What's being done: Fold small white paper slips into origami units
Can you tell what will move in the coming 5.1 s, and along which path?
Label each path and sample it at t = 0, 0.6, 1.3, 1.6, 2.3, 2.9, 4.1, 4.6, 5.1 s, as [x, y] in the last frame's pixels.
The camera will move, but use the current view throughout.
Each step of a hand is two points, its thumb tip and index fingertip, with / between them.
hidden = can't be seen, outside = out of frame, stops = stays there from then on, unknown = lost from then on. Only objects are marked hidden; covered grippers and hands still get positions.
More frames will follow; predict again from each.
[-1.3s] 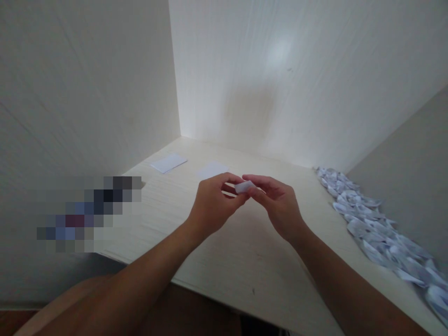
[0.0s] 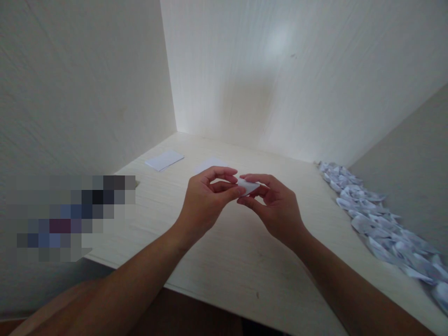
small folded white paper: [247, 187] [249, 190] [247, 188] [248, 191] [241, 197] [241, 192] [238, 198] [246, 195] [244, 188]
left hand: [249, 190]/[237, 174] [250, 187]/[244, 179] [249, 188]/[241, 186] [249, 190]/[244, 187] [245, 190]/[241, 196] [243, 184]/[240, 188] [243, 192]/[242, 187] [245, 193]/[243, 197] [247, 191]/[240, 193]
right hand: [237, 199]/[243, 179] [236, 196]/[238, 182] [239, 195]/[243, 192] [238, 197]/[244, 192] [231, 202]/[245, 186] [233, 199]/[243, 189] [231, 202]/[241, 187] [235, 196]/[245, 185] [237, 196]/[247, 185]

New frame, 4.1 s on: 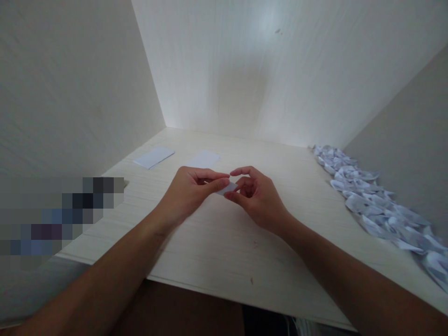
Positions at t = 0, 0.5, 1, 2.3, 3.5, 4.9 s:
small folded white paper: [227, 188] [234, 184] [233, 177] [232, 173] [227, 175] [232, 173]
left hand: [232, 181]/[231, 176] [233, 182]/[231, 186] [235, 180]/[230, 183] [235, 187]/[227, 168] [231, 189]/[230, 172] [232, 177]/[224, 172]
right hand: [221, 193]/[231, 177] [222, 186]/[234, 175] [225, 186]/[237, 174] [236, 176]/[247, 173] [229, 183]/[232, 176] [238, 175]/[238, 179]

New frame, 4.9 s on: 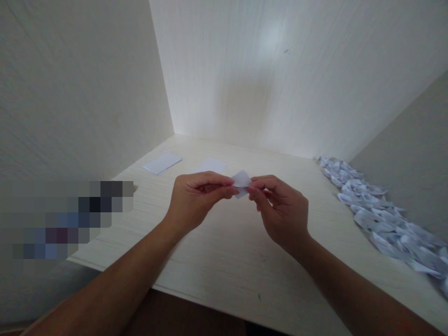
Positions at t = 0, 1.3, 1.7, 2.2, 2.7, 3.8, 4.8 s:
small folded white paper: [242, 184] [242, 189] [241, 189] [240, 189] [236, 195] [239, 191] [237, 198]
left hand: [243, 188]/[235, 183] [239, 190]/[238, 187] [242, 185]/[233, 184] [241, 186]/[230, 184] [239, 192]/[241, 181] [239, 195]/[238, 176] [236, 200]/[239, 183]
right hand: [248, 187]/[247, 191] [245, 188]/[251, 191] [245, 188]/[251, 187] [245, 189]/[250, 184] [241, 192]/[246, 187] [243, 190]/[253, 189] [237, 199]/[239, 189]

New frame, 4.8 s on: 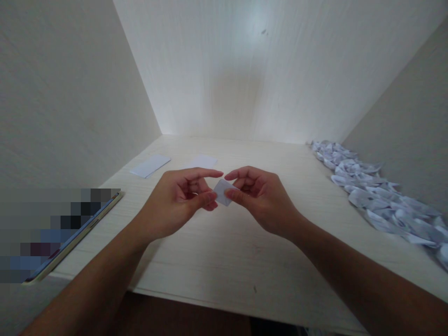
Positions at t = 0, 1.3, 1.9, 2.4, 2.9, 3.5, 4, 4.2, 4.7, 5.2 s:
small folded white paper: [223, 191] [223, 183] [224, 181] [225, 182] [225, 181] [224, 185] [224, 188] [223, 190] [222, 188] [224, 180]
left hand: [221, 194]/[224, 175] [224, 187]/[226, 179] [225, 181]/[220, 176] [224, 177]/[222, 177] [229, 181]/[225, 179] [228, 183]/[226, 183] [224, 183]/[223, 187] [224, 183]/[222, 187] [223, 188]/[225, 179] [221, 177]/[216, 172]
right hand: [221, 192]/[224, 182] [225, 186]/[222, 179] [223, 182]/[227, 184] [222, 183]/[227, 184] [220, 184]/[225, 184] [219, 187]/[223, 186] [221, 187]/[223, 191] [221, 187]/[223, 191] [226, 185]/[226, 184] [228, 181]/[227, 178]

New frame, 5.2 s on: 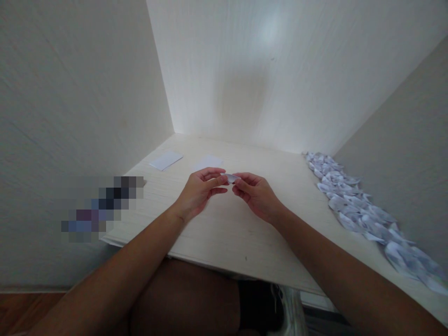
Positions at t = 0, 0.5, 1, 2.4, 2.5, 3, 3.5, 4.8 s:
small folded white paper: [231, 178] [230, 180] [232, 182] [231, 181] [231, 182] [230, 182] [229, 184] [226, 195]
left hand: [229, 176]/[224, 172] [228, 176]/[227, 175] [231, 178]/[231, 175] [227, 180]/[226, 177] [228, 181]/[226, 178] [228, 182]/[227, 177] [225, 186]/[225, 178] [224, 199]/[223, 192]
right hand: [234, 180]/[233, 177] [234, 180]/[233, 180] [234, 179]/[234, 178] [237, 181]/[235, 178] [237, 181]/[234, 177] [236, 181]/[234, 178] [234, 183]/[231, 182] [228, 198]/[228, 193]

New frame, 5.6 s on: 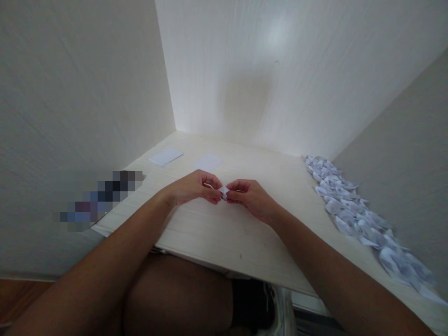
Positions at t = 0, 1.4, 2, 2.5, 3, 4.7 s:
small folded white paper: [223, 191] [225, 189] [224, 190] [227, 189] [230, 187] [233, 179]
left hand: [223, 196]/[222, 192] [225, 193]/[224, 187] [227, 193]/[223, 189] [230, 187]/[227, 187] [229, 185]/[228, 182] [236, 180]/[234, 177]
right hand: [224, 194]/[225, 191] [224, 190]/[225, 188] [222, 190]/[225, 188] [224, 184]/[227, 187] [231, 183]/[230, 184] [239, 182]/[233, 180]

